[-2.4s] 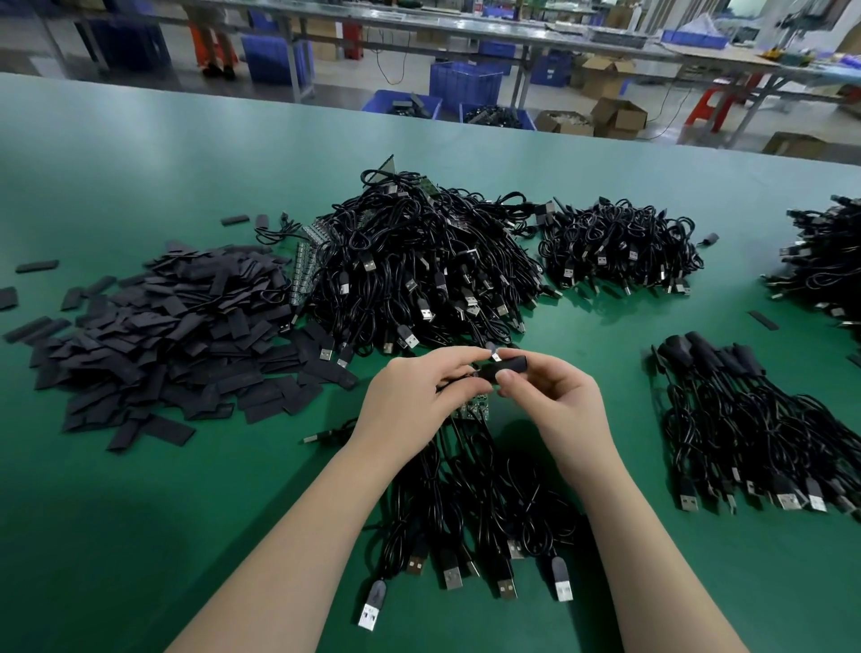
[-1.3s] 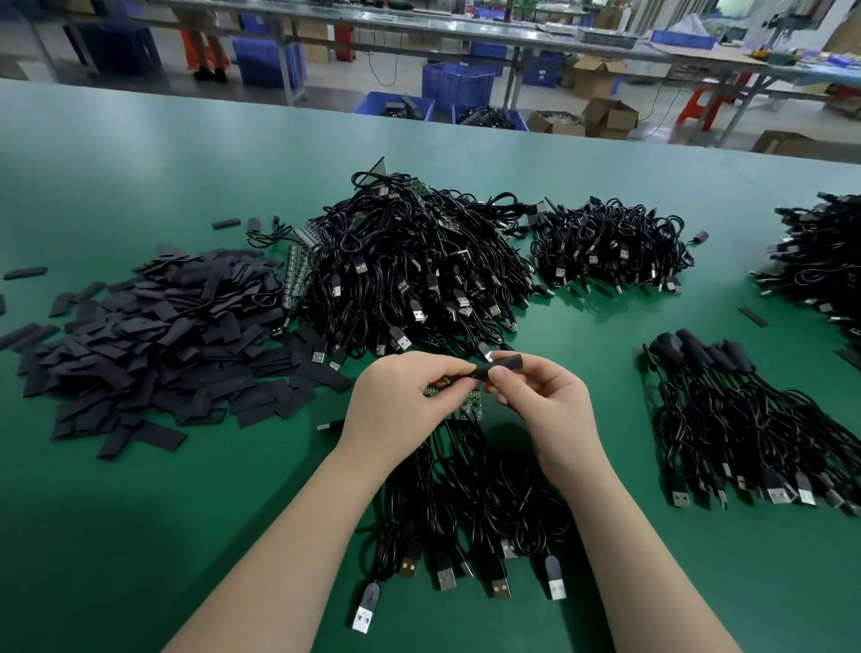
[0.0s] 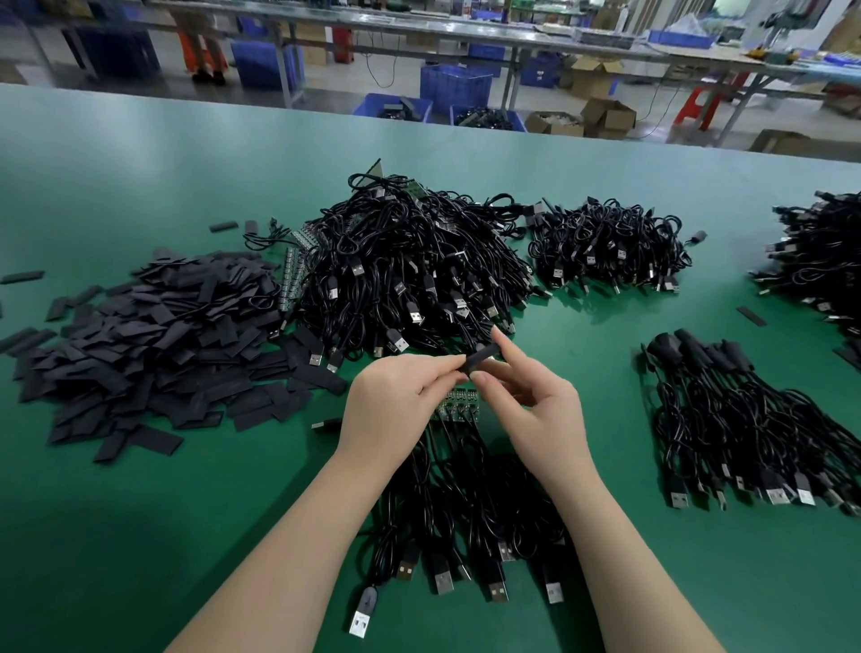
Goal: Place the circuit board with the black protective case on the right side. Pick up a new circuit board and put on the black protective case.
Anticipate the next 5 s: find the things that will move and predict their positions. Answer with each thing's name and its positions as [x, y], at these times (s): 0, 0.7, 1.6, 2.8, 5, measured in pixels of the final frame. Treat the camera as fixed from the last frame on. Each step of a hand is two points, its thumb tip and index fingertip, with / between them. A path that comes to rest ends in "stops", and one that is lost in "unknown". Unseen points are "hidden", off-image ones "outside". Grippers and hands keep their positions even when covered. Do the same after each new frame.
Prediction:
black USB cable with circuit board: [457, 373] [466, 377] [593, 379] [647, 418] [647, 418]
black protective sleeve: [480, 357] [523, 348] [578, 360] [647, 357] [647, 357]
black USB cable with circuit board: hidden hidden [534, 511] [458, 386] hidden
left hand: [458, 375]/[459, 354] [470, 384]/[471, 370] [443, 355]/[453, 345] [467, 385]/[468, 377] unknown
right hand: [474, 376]/[494, 324] [496, 359]/[488, 371] [608, 410]/[604, 372] [472, 393]/[476, 385] [222, 374]/[200, 355]

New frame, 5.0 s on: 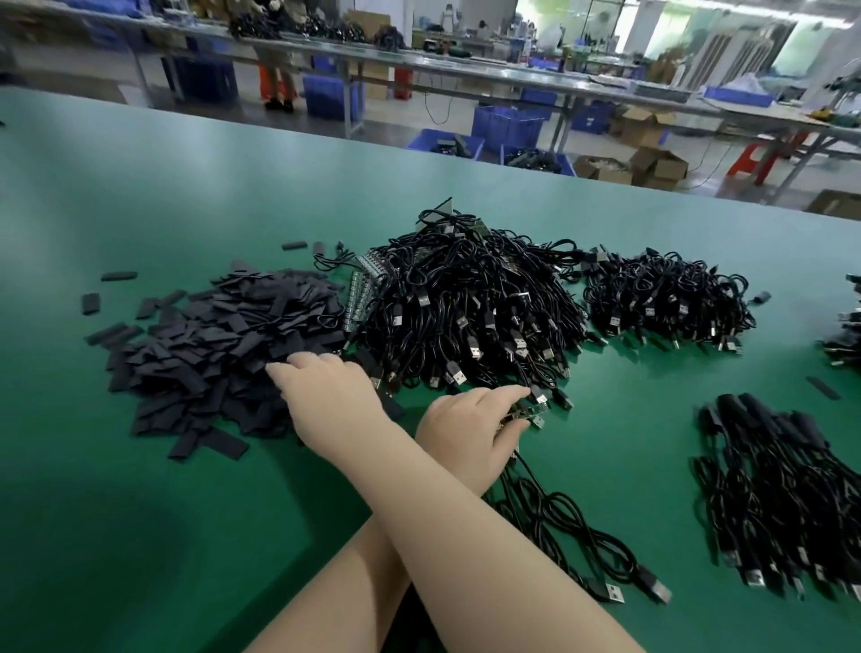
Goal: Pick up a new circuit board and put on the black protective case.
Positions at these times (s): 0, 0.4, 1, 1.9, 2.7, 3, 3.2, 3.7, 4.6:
black protective sleeve: hidden hidden [565, 349] [586, 404] [582, 409] [578, 412] [577, 409] [564, 409] [569, 408]
right hand: [292, 387]/[273, 367] [326, 404]/[316, 394] [547, 359]/[566, 335] [574, 412]/[588, 403] [561, 416]/[577, 396] [560, 417]/[572, 401] [557, 417]/[568, 398] [548, 420]/[557, 396] [550, 415]/[561, 396]

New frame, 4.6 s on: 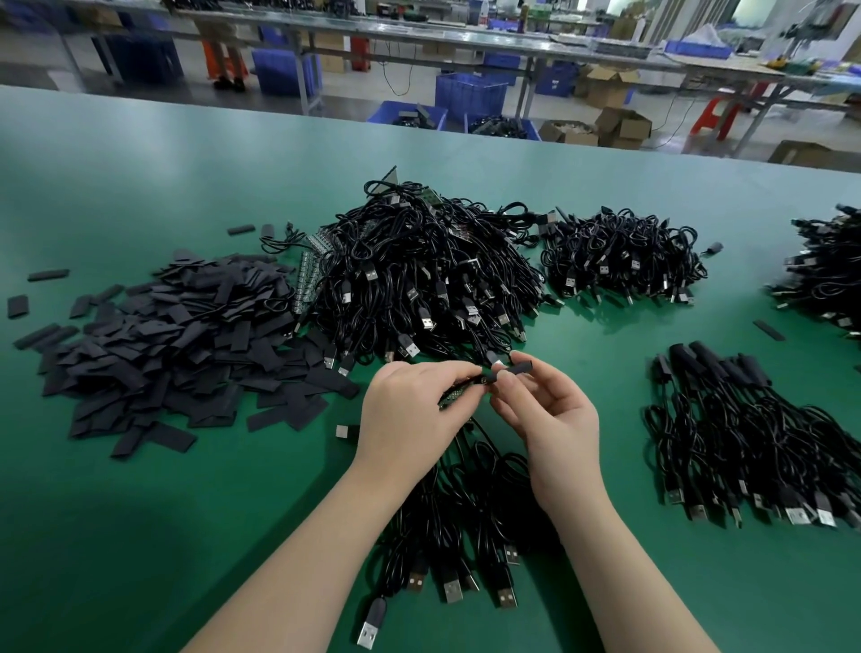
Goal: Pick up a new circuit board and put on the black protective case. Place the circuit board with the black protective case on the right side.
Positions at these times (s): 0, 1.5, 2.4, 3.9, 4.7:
black USB cable with circuit board: [461, 386] [476, 377] [549, 393] [656, 417] [656, 417]
black protective sleeve: [513, 369] [500, 367] [617, 315] [614, 354] [614, 354]
left hand: [478, 385]/[479, 368] [476, 383]/[474, 365] [478, 366]/[472, 327] [453, 380]/[457, 363] [468, 389]/[469, 387]
right hand: [497, 378]/[506, 358] [485, 388]/[506, 342] [600, 326]/[579, 330] [456, 397]/[464, 388] [481, 392]/[483, 395]

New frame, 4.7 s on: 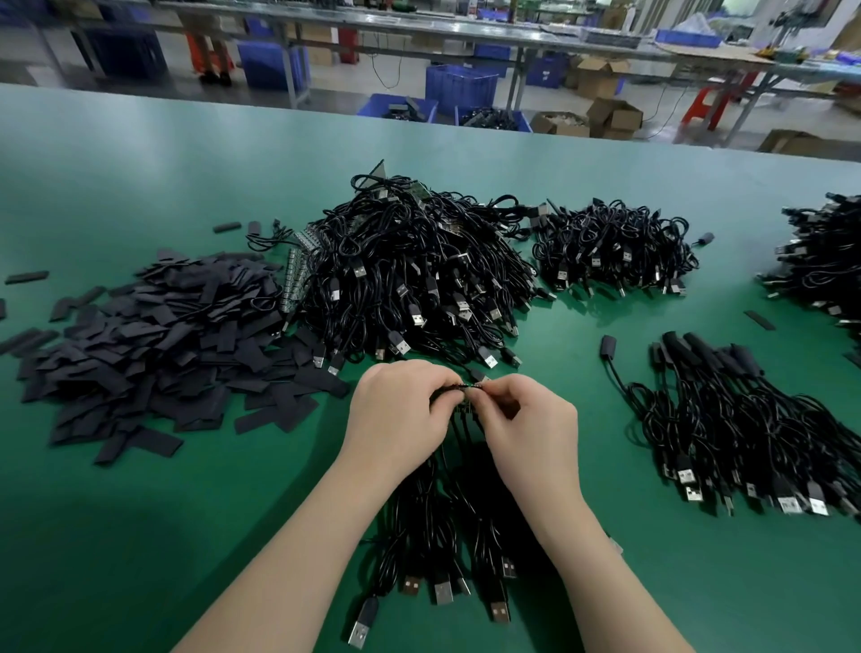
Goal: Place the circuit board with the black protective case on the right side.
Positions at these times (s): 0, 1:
black USB cable with circuit board: [460, 389] [511, 338]
left hand: [460, 386]/[461, 384] [453, 343]/[437, 295]
right hand: [473, 389]/[474, 392] [531, 316]/[531, 318]

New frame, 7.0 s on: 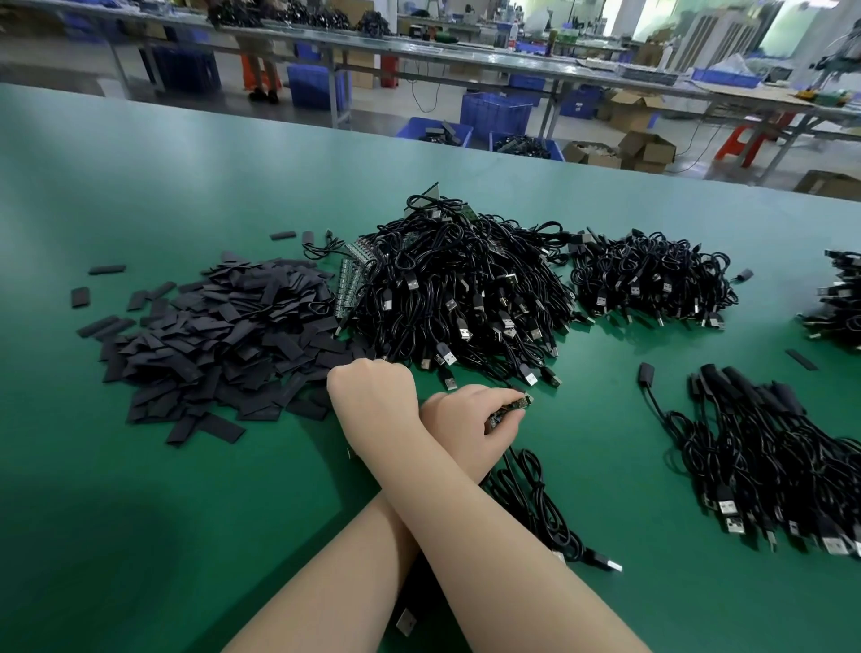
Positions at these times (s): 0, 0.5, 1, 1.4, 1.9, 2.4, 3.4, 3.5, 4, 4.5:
black USB cable with circuit board: hidden hidden [473, 382] [486, 409] [486, 406] [485, 406] [485, 391] [487, 393] [497, 397] [502, 396]
black protective sleeve: hidden hidden [546, 336] [524, 406] [528, 399] [533, 399] [560, 389] stops
right hand: [367, 402]/[351, 399] [361, 396]/[352, 388] [533, 335]/[549, 326] [532, 400]/[542, 397] [524, 405]/[531, 384] [520, 412]/[524, 387] [544, 391]/[549, 385] [543, 391]/[549, 386] [540, 392]/[547, 385] [538, 398]/[545, 386]

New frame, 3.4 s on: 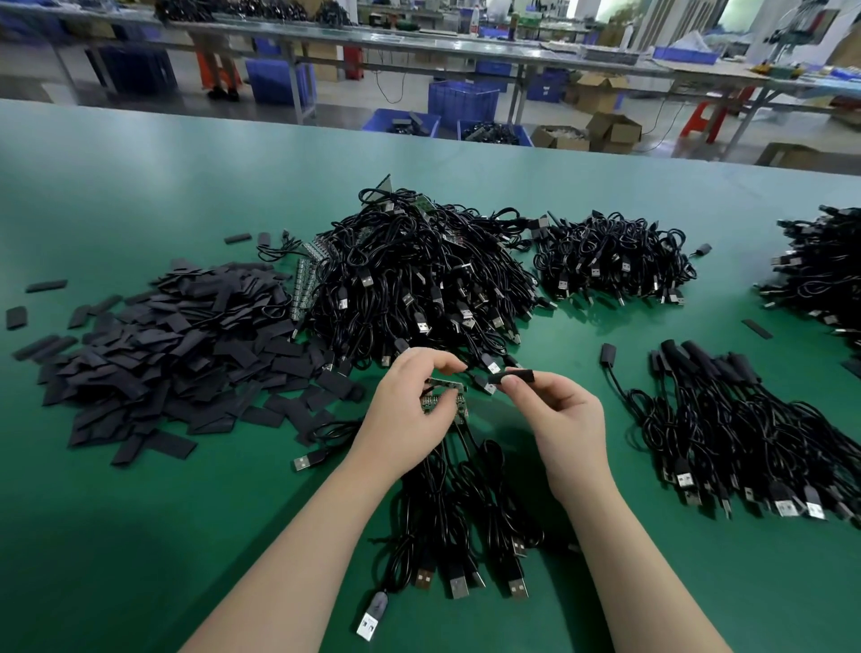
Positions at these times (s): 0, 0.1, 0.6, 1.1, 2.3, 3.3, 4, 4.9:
black USB cable with circuit board: [441, 385] [445, 386] [455, 389] [460, 389] [457, 395] stops
left hand: [452, 391]/[471, 369] [450, 387]/[471, 381] [470, 389]/[475, 365] [470, 391]/[480, 372] [471, 395]/[482, 376] [472, 397]/[484, 378] [468, 393]/[482, 375] [474, 398]/[483, 378]
right hand: [500, 380]/[503, 374] [499, 380]/[502, 375] [496, 382]/[500, 374] [495, 388]/[498, 376] [499, 398]/[498, 379] [493, 396]/[498, 374] stops

